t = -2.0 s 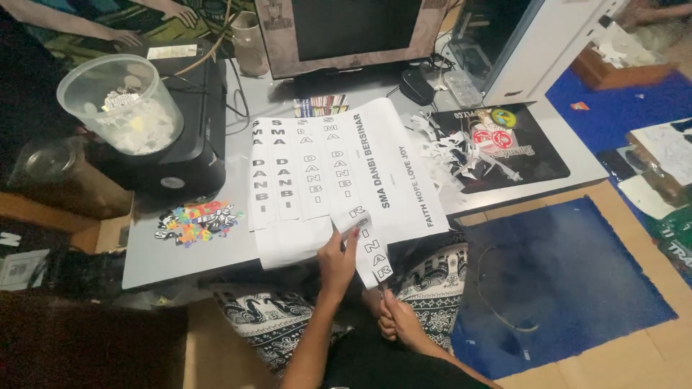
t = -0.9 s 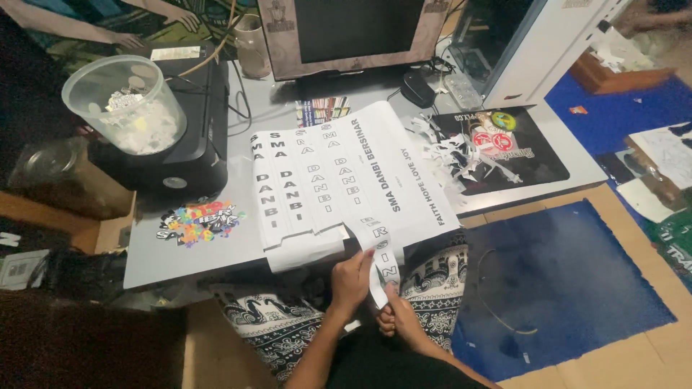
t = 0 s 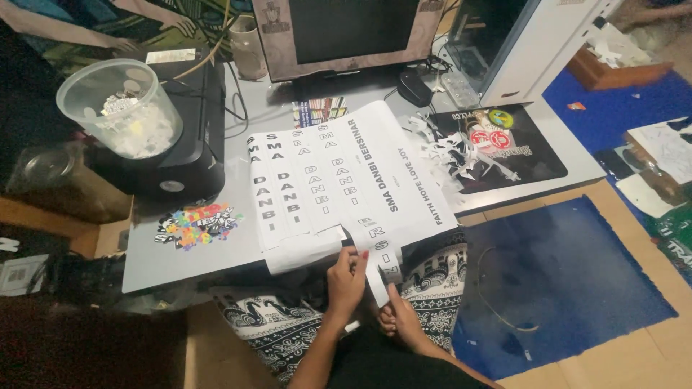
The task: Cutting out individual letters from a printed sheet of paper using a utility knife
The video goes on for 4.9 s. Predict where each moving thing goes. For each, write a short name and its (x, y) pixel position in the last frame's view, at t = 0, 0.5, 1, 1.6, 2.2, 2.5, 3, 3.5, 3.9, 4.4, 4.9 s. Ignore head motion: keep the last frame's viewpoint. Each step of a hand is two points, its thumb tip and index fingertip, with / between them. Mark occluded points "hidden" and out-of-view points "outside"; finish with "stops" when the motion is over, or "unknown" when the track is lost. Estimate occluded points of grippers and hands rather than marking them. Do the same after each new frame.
large white printed sheet: (357, 178) (358, 180) (358, 184) (358, 185) (359, 187) (360, 190) (361, 193) (352, 193) (347, 195) stops
small metal cutting snips: hidden hidden hidden (374, 282) (369, 270) (368, 261) (367, 245) (368, 252) (384, 247) (375, 253) (370, 244)
paper strip lettered BERSINAR: (387, 264) (391, 265) (390, 268) (391, 258) (383, 253) (380, 245) (380, 245) (355, 254) (351, 257) (356, 268) (358, 276)
left hand: (365, 256)/(361, 255) (371, 264)/(367, 266) (369, 258)/(369, 272) (369, 254)/(369, 270) (365, 252)/(367, 269) (365, 253)/(367, 270) (365, 254)/(366, 273) (341, 250)/(335, 262) (341, 264)/(339, 261) (356, 275)/(350, 278) (348, 270)/(355, 274)
right hand: (393, 288)/(394, 316) (394, 284)/(381, 303) (393, 284)/(374, 301) (392, 270)/(372, 282) (384, 263)/(367, 282) (379, 254)/(362, 272) (376, 249)/(361, 271) (378, 254)/(384, 281) (394, 251)/(396, 277) (388, 244)/(384, 261) (380, 232)/(389, 262)

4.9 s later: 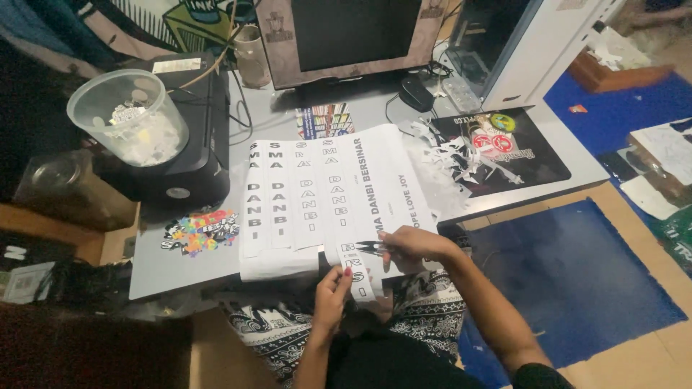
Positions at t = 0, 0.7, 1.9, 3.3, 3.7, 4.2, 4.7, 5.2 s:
small metal cutting snips: (371, 247) (373, 240) (363, 235) (365, 226) (373, 202) (376, 193) (385, 183) (382, 191)
paper strip lettered BERSINAR: (359, 280) (362, 288) (348, 289) (360, 285) (356, 270) (342, 210) (354, 203) (351, 192)
left hand: (349, 274)/(356, 278) (358, 278)/(360, 262) (346, 277)/(351, 262) (363, 244)/(366, 254) (358, 231)/(364, 240) (333, 189)/(317, 183) (351, 201)/(338, 188) (349, 205)/(353, 199)
right hand: (381, 235)/(390, 265) (379, 227)/(387, 257) (366, 228)/(377, 250) (371, 220)/(387, 236) (378, 195)/(385, 216) (352, 204)/(367, 194) (364, 203)/(378, 198) (360, 210)/(374, 201)

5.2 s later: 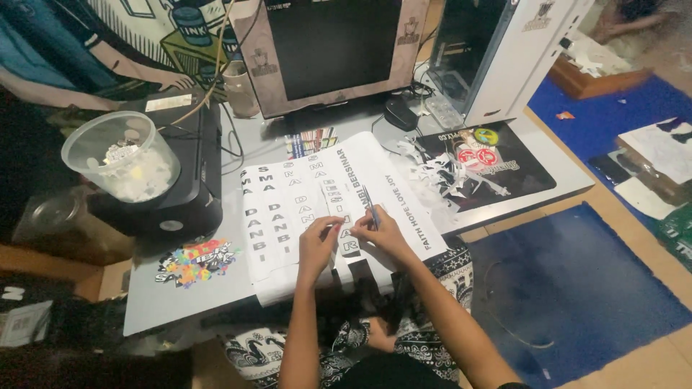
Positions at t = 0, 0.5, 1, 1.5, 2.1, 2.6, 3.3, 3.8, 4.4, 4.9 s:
small metal cutting snips: (372, 210) (371, 207) (367, 215) (351, 223) (343, 225) (344, 222) (347, 222) (347, 225) (348, 225) (353, 219)
paper strip lettered BERSINAR: (342, 214) (338, 204) (341, 196) (332, 196) (325, 202) (334, 202) (339, 202) (342, 203) (341, 203) (347, 212)
left hand: (340, 227)/(343, 220) (344, 231)/(342, 210) (338, 228)/(340, 214) (336, 223)/(331, 212) (324, 220)/(319, 217) (334, 227)/(327, 222) (341, 227)/(334, 226) (337, 226)/(337, 230) (339, 231)/(339, 232) (333, 226)/(329, 221)
right hand: (352, 230)/(364, 220) (350, 229)/(362, 222) (358, 214)/(357, 222) (359, 210)/(347, 230) (353, 228)/(344, 231) (352, 222)/(355, 246) (355, 225)/(358, 244) (354, 226)/(359, 244) (354, 227)/(361, 246) (355, 222)/(355, 237)

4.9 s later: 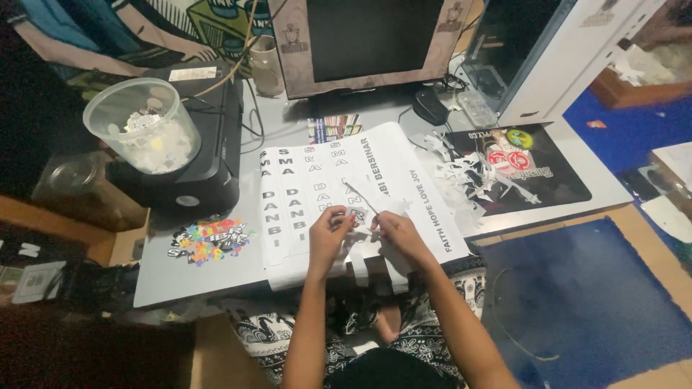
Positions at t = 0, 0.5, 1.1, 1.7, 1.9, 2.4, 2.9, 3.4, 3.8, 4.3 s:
left hand: (354, 218)/(350, 212) (360, 223)/(355, 212) (364, 226)/(361, 223) (365, 225)/(362, 217) (363, 220)/(362, 218) (367, 226)/(365, 220) (350, 218)/(345, 210) (363, 223)/(356, 219) stops

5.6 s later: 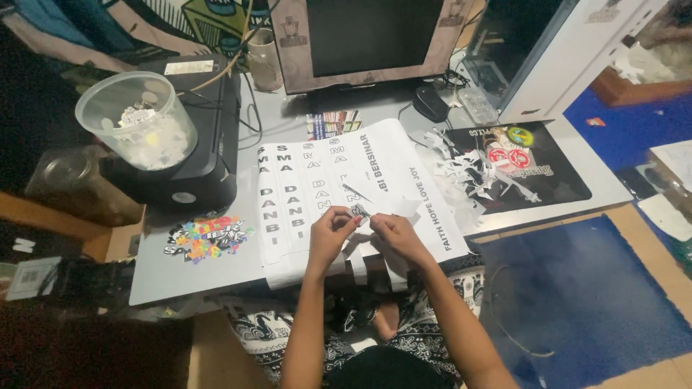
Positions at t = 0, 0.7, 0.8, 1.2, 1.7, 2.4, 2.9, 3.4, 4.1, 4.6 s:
left hand: (360, 220)/(353, 217) (356, 216)/(351, 213) (355, 215)/(351, 212) (352, 213)/(350, 209) (351, 212)/(349, 208) (360, 220)/(348, 205) (344, 208)/(342, 204) (349, 212)/(345, 205) stops

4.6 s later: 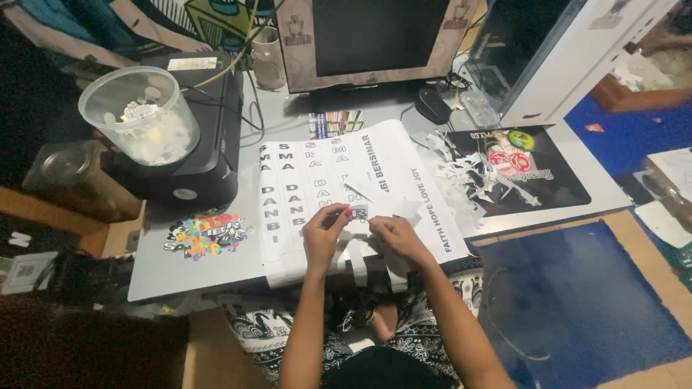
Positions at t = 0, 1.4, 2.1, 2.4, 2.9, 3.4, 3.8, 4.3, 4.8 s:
small metal cutting snips: (365, 219) (361, 219) (362, 221) (382, 217) (386, 214) (383, 219) (384, 214) (369, 212) (371, 217)
left hand: (351, 212)/(347, 207) (350, 211)/(347, 205) (348, 210)/(346, 201) (359, 221)/(355, 213) (365, 226)/(363, 217) (365, 224)/(365, 224) (363, 218)/(362, 218) (355, 217)/(350, 214) (362, 221)/(359, 218)
right hand: (371, 221)/(379, 240) (369, 224)/(377, 242) (368, 224)/(376, 244) (367, 225)/(369, 216) (371, 222)/(371, 216) (369, 228)/(370, 220) (377, 224)/(370, 213) (377, 216)/(374, 233) (379, 216)/(378, 236)

